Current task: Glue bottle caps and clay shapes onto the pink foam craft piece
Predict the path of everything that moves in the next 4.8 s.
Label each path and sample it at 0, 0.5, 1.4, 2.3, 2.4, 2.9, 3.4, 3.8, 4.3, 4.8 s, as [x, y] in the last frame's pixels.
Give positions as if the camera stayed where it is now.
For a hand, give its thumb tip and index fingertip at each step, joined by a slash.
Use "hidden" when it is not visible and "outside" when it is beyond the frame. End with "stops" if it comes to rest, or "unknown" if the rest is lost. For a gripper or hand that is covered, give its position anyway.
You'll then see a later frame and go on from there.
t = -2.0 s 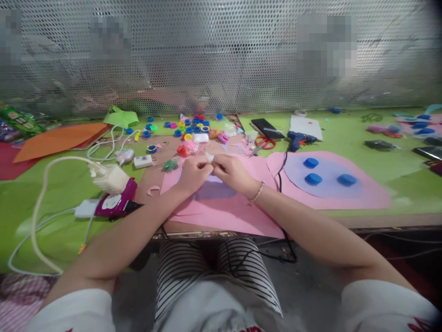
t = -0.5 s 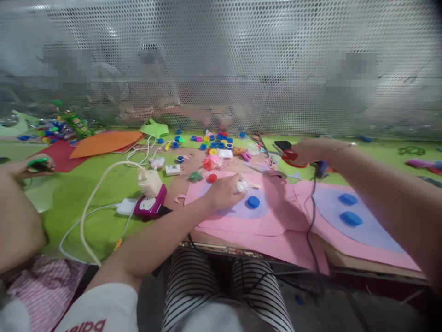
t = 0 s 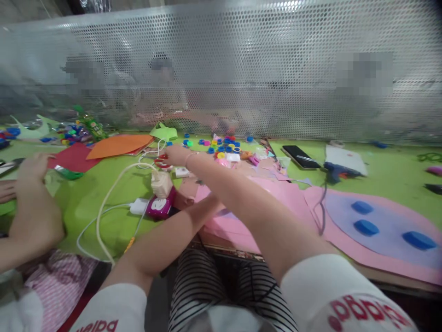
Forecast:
red-handled scissors: [162, 162] [145, 186] [145, 186] hidden hidden hidden hidden hidden hidden hidden
white clay in clear plastic bag: [244, 185] [237, 180] [249, 187] [256, 175] [256, 175] [251, 176] stops
left hand: [244, 188]/[244, 185] [244, 181]/[244, 174] [251, 194]/[253, 189] [250, 187]/[249, 181] [254, 189]/[250, 186] [252, 187]/[247, 189] [253, 184]/[246, 187] [249, 179]/[247, 179] [251, 181]/[249, 181] [254, 184]/[245, 175]
right hand: [163, 161]/[171, 162] [215, 157]/[209, 160] [258, 189]/[257, 194] [258, 184]/[264, 193] [258, 187]/[261, 192] [253, 192]/[256, 193] [251, 192]/[256, 192] [258, 188]/[258, 192] [258, 187]/[259, 193] [257, 187]/[263, 196]

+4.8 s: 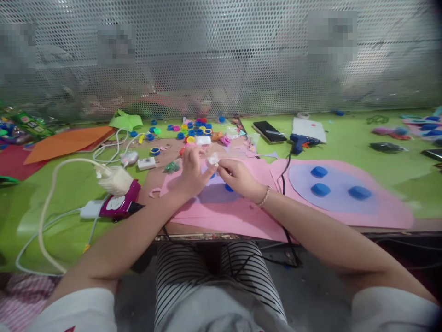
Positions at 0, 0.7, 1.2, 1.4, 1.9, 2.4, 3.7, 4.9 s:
left hand: [215, 165]/[207, 157] [216, 172]/[213, 174] [211, 172]/[208, 177] [210, 172]/[206, 176] [211, 170]/[210, 177] [217, 167]/[211, 176] [213, 172]/[208, 181] [211, 166]/[207, 176]
right hand: [220, 168]/[225, 176] [219, 170]/[223, 178] [218, 172]/[220, 179] [218, 172]/[223, 178] [219, 169]/[219, 178] [220, 169]/[221, 176] [220, 173]/[227, 178] [225, 162]/[231, 170]

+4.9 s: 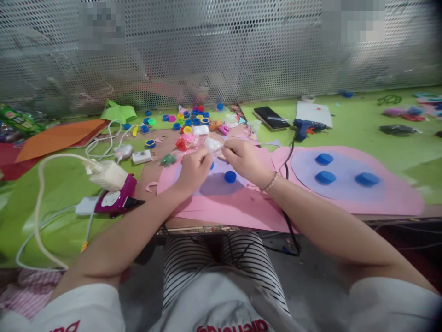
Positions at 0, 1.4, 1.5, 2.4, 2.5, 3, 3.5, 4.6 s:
white clay in clear plastic bag: [213, 145] [214, 153] [214, 153] [216, 155] [215, 155] [214, 158] [213, 160] [213, 152]
left hand: [208, 157]/[204, 167] [209, 155]/[205, 167] [209, 155]/[204, 168] [217, 165]/[217, 146] [216, 164]/[217, 148] [212, 163]/[209, 168] [218, 169]/[219, 156] [215, 154]/[219, 151]
right hand: [223, 152]/[230, 160] [223, 152]/[228, 160] [223, 151]/[228, 159] [230, 150]/[232, 151] [230, 151]/[226, 151] [222, 160]/[227, 161] [224, 160]/[223, 161] [227, 143]/[230, 153]

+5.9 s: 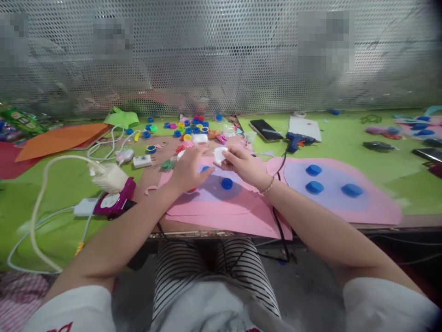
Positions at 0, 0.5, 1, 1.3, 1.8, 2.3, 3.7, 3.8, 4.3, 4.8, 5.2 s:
small piece of white clay: [220, 155] [214, 160] [214, 160] [234, 144] [214, 163] stops
left hand: [215, 168]/[211, 150] [213, 166]/[210, 165] [210, 162]/[211, 165] [202, 154]/[201, 163] [215, 165]/[215, 169] [211, 163]/[207, 173] [216, 168]/[210, 164] [216, 165]/[211, 164] [210, 161]/[211, 158] [215, 171]/[216, 163] [216, 166]/[214, 167]
right hand: [222, 151]/[226, 159] [214, 160]/[216, 167] [215, 159]/[217, 167] [236, 138]/[237, 149] [214, 162]/[216, 168] [213, 163]/[213, 167] [213, 160]/[216, 168] [213, 160]/[216, 167] [215, 159]/[217, 165] [214, 164]/[217, 171] [214, 163]/[216, 167]

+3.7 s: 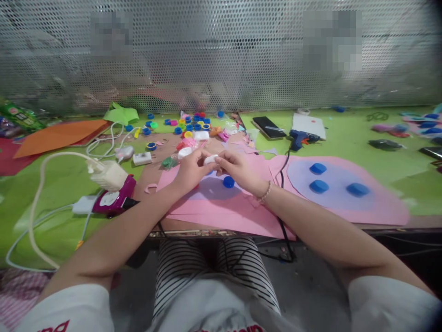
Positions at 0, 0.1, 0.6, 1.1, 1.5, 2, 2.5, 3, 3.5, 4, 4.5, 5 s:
left hand: [218, 165]/[211, 161] [217, 163]/[212, 162] [211, 158]/[213, 155] [216, 168]/[218, 160] [217, 164]/[215, 165] [218, 163]/[214, 171] [215, 162]/[210, 172] [212, 164]/[211, 170] [208, 164]/[211, 167] [214, 159]/[217, 161] [214, 157]/[213, 166] [215, 165]/[216, 163]
right hand: [214, 157]/[217, 166] [214, 157]/[217, 165] [217, 157]/[219, 162] [215, 161]/[218, 168] [215, 160]/[217, 164] [218, 161]/[220, 165] [216, 160]/[220, 166] [215, 161]/[219, 166] [215, 164]/[222, 168] [218, 163]/[222, 163] [214, 166]/[221, 163] [215, 168]/[216, 160]

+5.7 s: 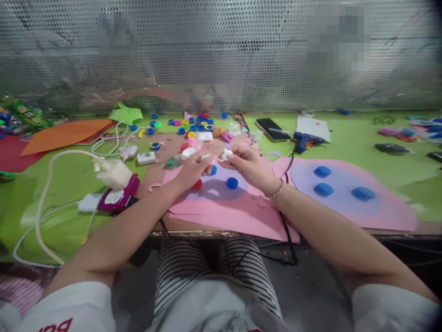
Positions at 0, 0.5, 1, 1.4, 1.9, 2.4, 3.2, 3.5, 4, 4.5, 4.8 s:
small piece of white clay: [226, 154] [226, 153] [222, 160] [222, 161] [221, 164] [221, 166] [221, 167] [224, 164] [227, 161] [222, 163] [223, 166]
left hand: [213, 159]/[210, 167] [217, 159]/[218, 161] [222, 163]/[220, 164] [226, 169]/[214, 171] [228, 171]/[215, 174] [220, 165]/[211, 175] [219, 159]/[214, 171] [209, 150]/[206, 162] [208, 153]/[209, 151] [218, 159]/[211, 169] [221, 167]/[214, 177]
right hand: [227, 156]/[225, 155] [229, 155]/[226, 152] [221, 161]/[218, 160] [220, 162]/[222, 166] [218, 167]/[223, 170] [215, 169]/[220, 173] [218, 170]/[220, 171] [222, 167]/[224, 168] [225, 162]/[230, 163] [219, 169]/[223, 164] [219, 175]/[229, 160]

